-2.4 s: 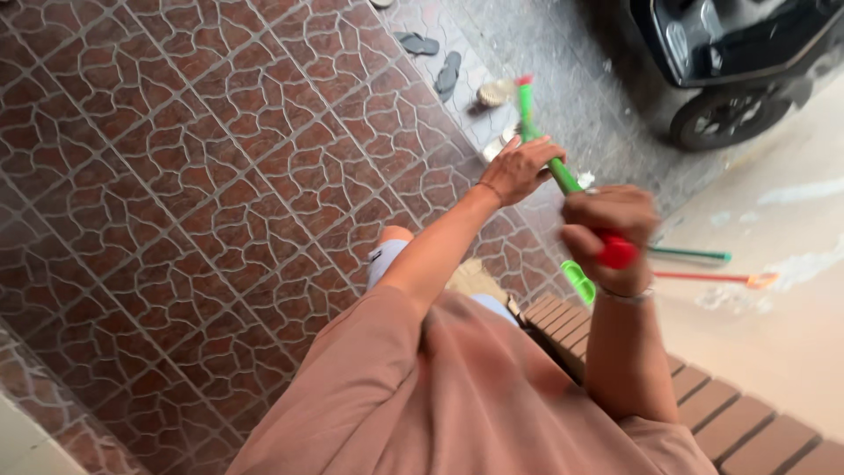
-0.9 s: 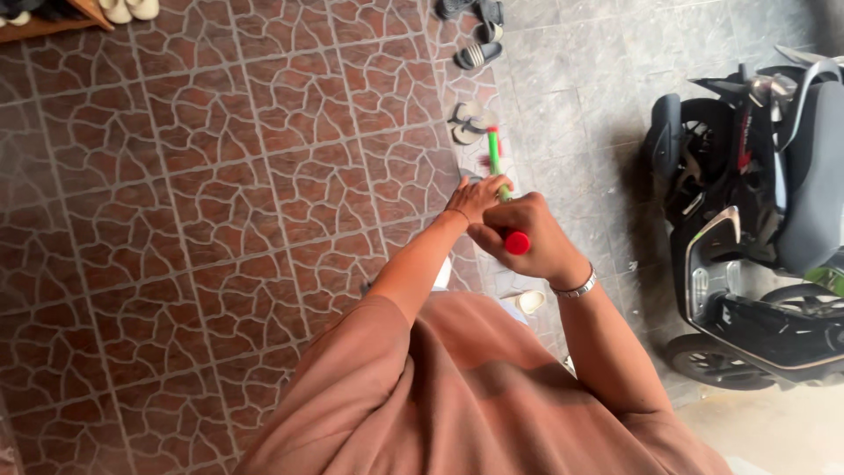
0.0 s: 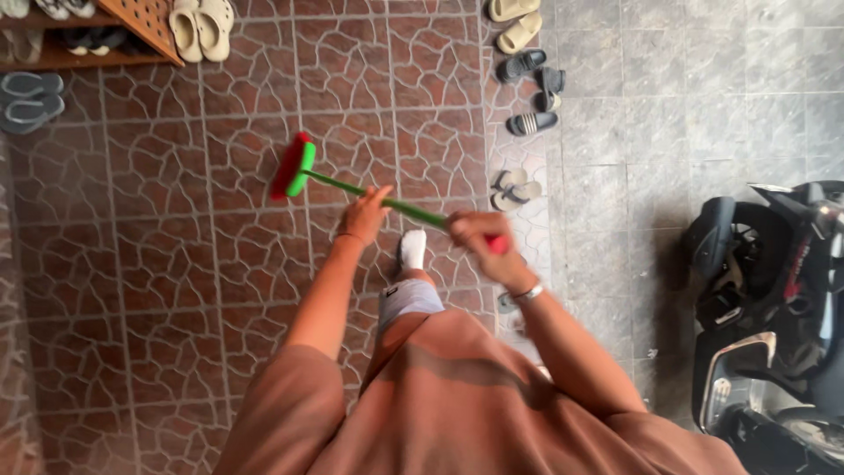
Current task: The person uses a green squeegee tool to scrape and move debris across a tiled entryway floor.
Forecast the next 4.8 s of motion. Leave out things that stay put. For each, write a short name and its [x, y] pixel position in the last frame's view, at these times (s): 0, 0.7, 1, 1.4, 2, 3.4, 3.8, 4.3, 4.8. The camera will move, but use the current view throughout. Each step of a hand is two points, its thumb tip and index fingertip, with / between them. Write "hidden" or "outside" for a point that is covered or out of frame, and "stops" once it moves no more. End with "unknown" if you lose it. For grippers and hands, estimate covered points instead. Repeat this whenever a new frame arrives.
green and red squeegee broom: [376, 198] [557, 42] outside outside outside [338, 88] [473, 137] [303, 101] [46, 42]
left hand: [388, 209]/[389, 187] [549, 79]/[553, 69] [553, 9]/[553, 0] [460, 3]/outside outside [343, 133]/[347, 148] [465, 160]/[468, 169] [323, 145]/[315, 165] [44, 21]/[37, 48]
right hand: [457, 225]/[464, 245] [539, 38]/[573, 54] outside outside outside outside [417, 62]/[406, 68] outside outside

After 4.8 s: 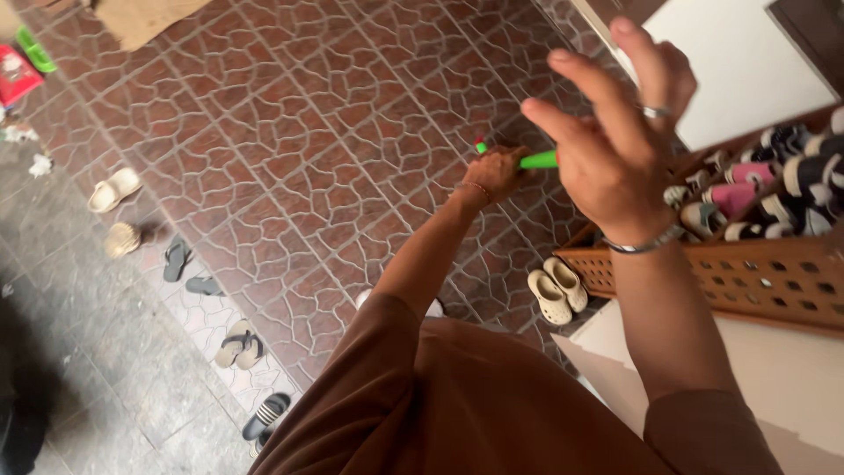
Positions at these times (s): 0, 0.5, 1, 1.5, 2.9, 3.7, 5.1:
green and red squeegee broom: [525, 162] [462, 128] [321, 134] outside outside outside outside
left hand: [532, 174]/[529, 155] [456, 154]/[452, 140] [336, 154]/[331, 151] outside outside outside outside
right hand: [562, 98]/[532, 108] [556, 8]/[532, 36] [411, 57]/[400, 62] outside outside outside outside

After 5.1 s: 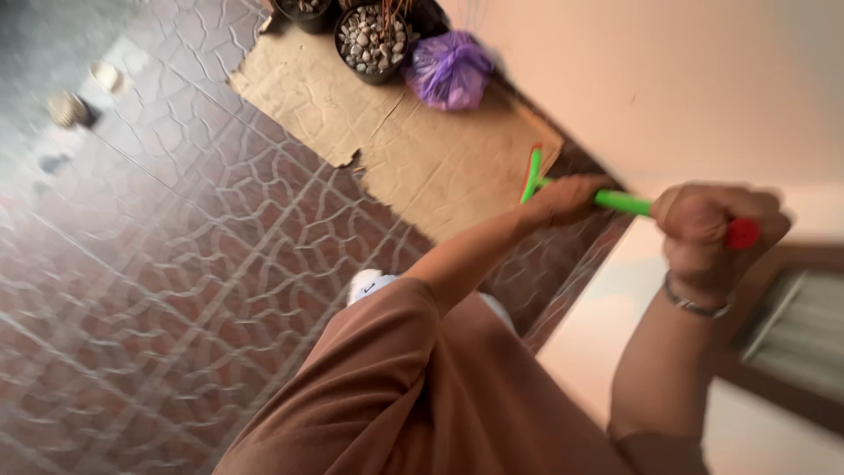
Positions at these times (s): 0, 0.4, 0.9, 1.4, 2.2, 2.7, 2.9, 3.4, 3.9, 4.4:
green and red squeegee broom: [604, 198] [577, 134] [421, 33] outside outside outside outside outside outside outside
left hand: [609, 213]/[613, 197] [579, 148]/[577, 138] [438, 63]/[434, 57] outside outside outside [3, 41]/outside outside outside outside
right hand: [709, 208]/[685, 243] [810, 55]/[776, 107] outside outside outside outside outside outside outside outside

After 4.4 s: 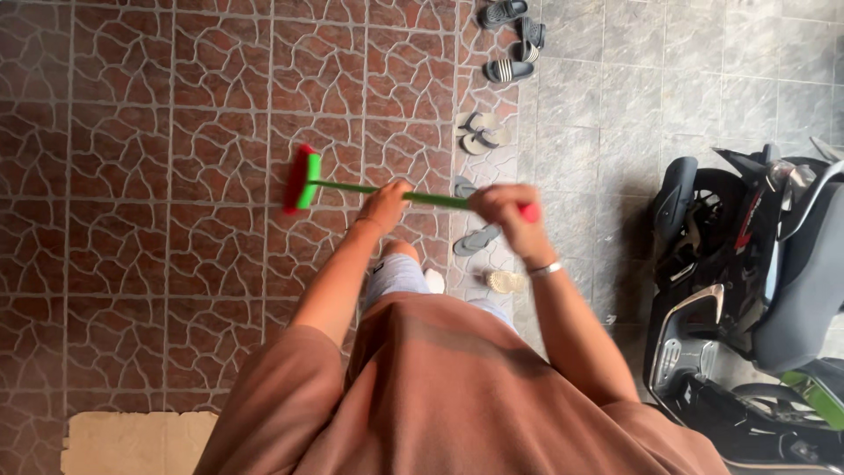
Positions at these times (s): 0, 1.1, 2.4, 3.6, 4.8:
green and red squeegee broom: [406, 197] outside outside outside outside
left hand: [407, 199]/[407, 191] outside outside outside [399, 7]/[403, 19]
right hand: [492, 202]/[498, 220] outside outside outside outside

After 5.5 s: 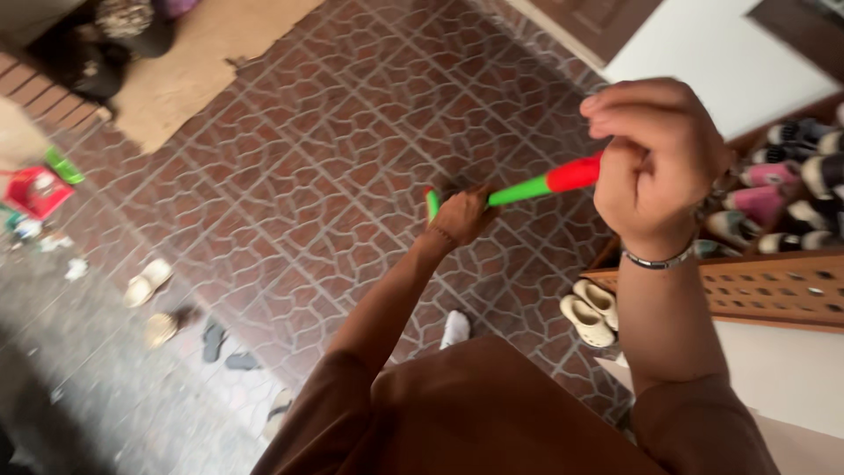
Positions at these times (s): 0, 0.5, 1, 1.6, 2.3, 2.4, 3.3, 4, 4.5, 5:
green and red squeegee broom: [494, 198] [575, 137] [506, 122] [465, 61] outside outside [286, 30] outside outside outside
left hand: [498, 209]/[495, 195] [569, 155]/[563, 140] [499, 155]/[493, 146] [451, 107]/[448, 97] [541, 36]/[531, 21] [517, 52]/[507, 45] [353, 87]/[331, 92] outside outside outside
right hand: [612, 109]/[607, 103] [611, 83]/[605, 69] [600, 13]/[584, 16] outside outside outside outside outside outside outside

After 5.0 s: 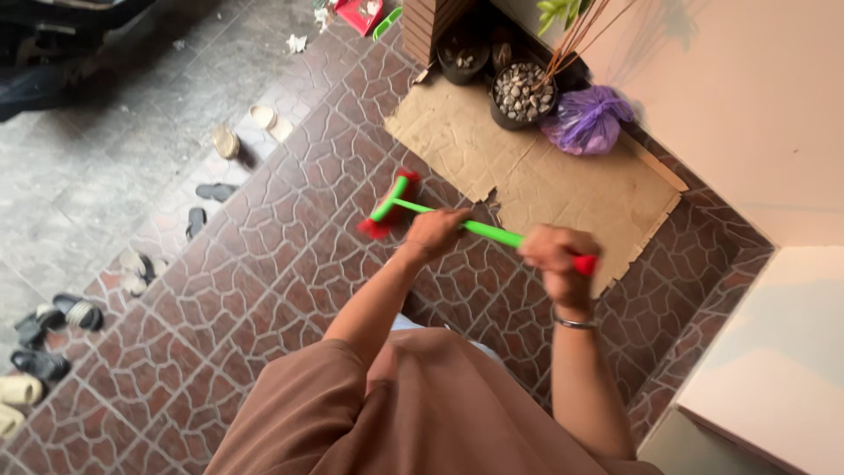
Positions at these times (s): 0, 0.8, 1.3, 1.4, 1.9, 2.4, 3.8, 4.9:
green and red squeegee broom: [468, 226] [705, 145] [691, 121] [663, 102] [426, 22] outside outside [82, 276]
left hand: [466, 232]/[468, 220] [678, 175]/[682, 160] [662, 152]/[657, 144] [639, 132]/[634, 120] [439, 63]/[443, 58] [332, 11]/[321, 4] [174, 6]/[160, 12] [142, 269]/[136, 274]
right hand: [546, 242]/[548, 261] outside outside outside/[836, 55] outside/[510, 23] outside outside outside

